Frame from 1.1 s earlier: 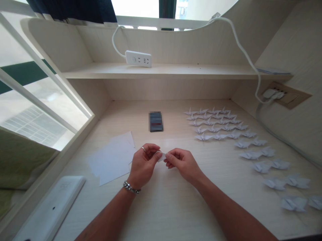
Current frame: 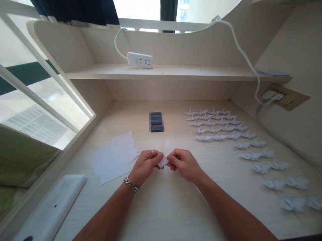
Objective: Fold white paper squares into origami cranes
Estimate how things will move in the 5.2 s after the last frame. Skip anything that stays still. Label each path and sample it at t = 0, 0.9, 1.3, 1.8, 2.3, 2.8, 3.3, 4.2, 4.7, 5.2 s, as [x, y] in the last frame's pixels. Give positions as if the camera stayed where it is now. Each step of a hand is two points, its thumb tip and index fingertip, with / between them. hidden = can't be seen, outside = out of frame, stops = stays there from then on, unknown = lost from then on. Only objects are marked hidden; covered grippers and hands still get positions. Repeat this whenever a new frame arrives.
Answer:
small folded white origami paper: [163, 161] [164, 158] [163, 159] [164, 157] [164, 162] [153, 152] [166, 167] [175, 154] [165, 162] [165, 163]
left hand: [165, 154]/[165, 163] [165, 155]/[165, 158] [166, 156]/[165, 159] [166, 153]/[164, 156] [166, 155]/[165, 159] [155, 147]/[154, 150] [167, 160]/[166, 165] [162, 160]/[164, 162] stops
right hand: [167, 156]/[168, 162] [168, 153]/[169, 158] [166, 155]/[167, 160] [167, 155]/[167, 160] [167, 158]/[167, 161] [171, 157]/[171, 159] [168, 157]/[169, 161] [176, 147]/[178, 151] [168, 160]/[167, 163] [169, 158]/[170, 161]

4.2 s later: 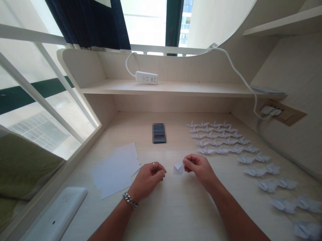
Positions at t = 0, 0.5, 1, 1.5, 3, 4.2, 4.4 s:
small folded white origami paper: [179, 168] [168, 176] [169, 177] [173, 180] [169, 161] [169, 169] [169, 169]
left hand: [166, 173]/[167, 176] [168, 173]/[169, 177] [168, 172]/[168, 178] [170, 176]/[171, 180] [167, 163]/[167, 166] stops
right hand: [180, 160]/[182, 165] [172, 174]/[171, 177] [173, 172]/[174, 175] [176, 174]/[176, 179] [172, 166]/[170, 155] [173, 165]/[170, 168] [172, 166]/[169, 168]

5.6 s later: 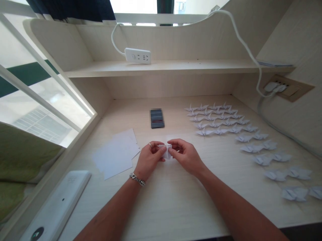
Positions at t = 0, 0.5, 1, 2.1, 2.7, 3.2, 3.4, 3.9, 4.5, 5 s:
small folded white origami paper: [167, 151] [167, 148] [168, 144] [161, 145] [160, 149] [160, 150] [160, 150] [163, 147] [163, 150] [163, 150]
left hand: [168, 146]/[164, 145] [171, 153]/[170, 151] [168, 151]/[168, 150] [161, 146]/[158, 136] [160, 151]/[164, 142] [159, 151]/[163, 142] [158, 152]/[162, 142] [165, 149]/[164, 139] [164, 146]/[164, 143] [165, 149]/[167, 143]
right hand: [170, 150]/[167, 144] [172, 149]/[170, 146] [171, 147]/[172, 142] [164, 152]/[167, 147] [167, 153]/[163, 153] [169, 151]/[165, 151] [169, 152]/[165, 150] [171, 148]/[166, 144] [168, 145]/[165, 146] [166, 151]/[165, 147]

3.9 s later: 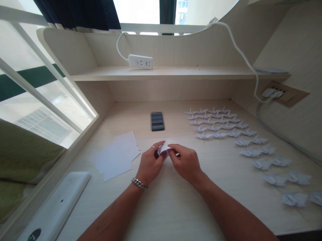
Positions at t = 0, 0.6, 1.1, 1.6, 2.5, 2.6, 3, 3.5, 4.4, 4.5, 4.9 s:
small folded white origami paper: [164, 149] [163, 152] [164, 153] [166, 154] [166, 157] [166, 157] [165, 157] [164, 153] [167, 154] stops
left hand: [166, 152]/[165, 141] [164, 148]/[164, 145] [166, 151]/[167, 146] [167, 156]/[170, 145] [169, 155]/[171, 152] [169, 154]/[171, 152] [169, 154]/[171, 154] [163, 155]/[167, 148] [167, 153]/[165, 149] [166, 154]/[165, 150] [168, 152]/[167, 151]
right hand: [171, 150]/[167, 146] [169, 147]/[165, 148] [166, 153]/[165, 149] [168, 153]/[168, 149] [169, 151]/[167, 151] [169, 151]/[167, 150] [168, 153]/[166, 154] [170, 149]/[169, 146] [169, 151]/[168, 149] stops

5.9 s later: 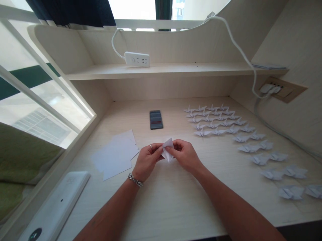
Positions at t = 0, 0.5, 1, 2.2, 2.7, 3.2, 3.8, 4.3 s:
small folded white origami paper: [168, 150] [169, 151] [168, 151] [165, 152] [167, 158] [168, 164] [169, 161] [168, 160]
left hand: [166, 149]/[168, 146] [166, 148]/[167, 148] [166, 148]/[167, 149] [165, 147]/[164, 149] [170, 152]/[168, 155] [171, 158]/[168, 162] [170, 155]/[169, 158] [169, 154]/[169, 156]

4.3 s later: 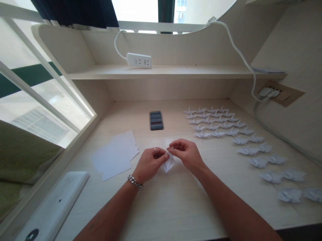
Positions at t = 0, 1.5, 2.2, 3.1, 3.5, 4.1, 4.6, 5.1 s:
small folded white origami paper: [169, 161] [167, 152] [168, 153] [166, 150] [168, 147] [168, 153] stops
left hand: [170, 155]/[169, 158] [168, 152]/[165, 145] [167, 152]/[166, 150] [169, 153]/[164, 147] [167, 150]/[165, 152] stops
right hand: [168, 150]/[169, 146] [166, 149]/[166, 148] [166, 152]/[168, 151] [168, 150]/[171, 149] [167, 150]/[172, 142] [167, 151]/[166, 154] stops

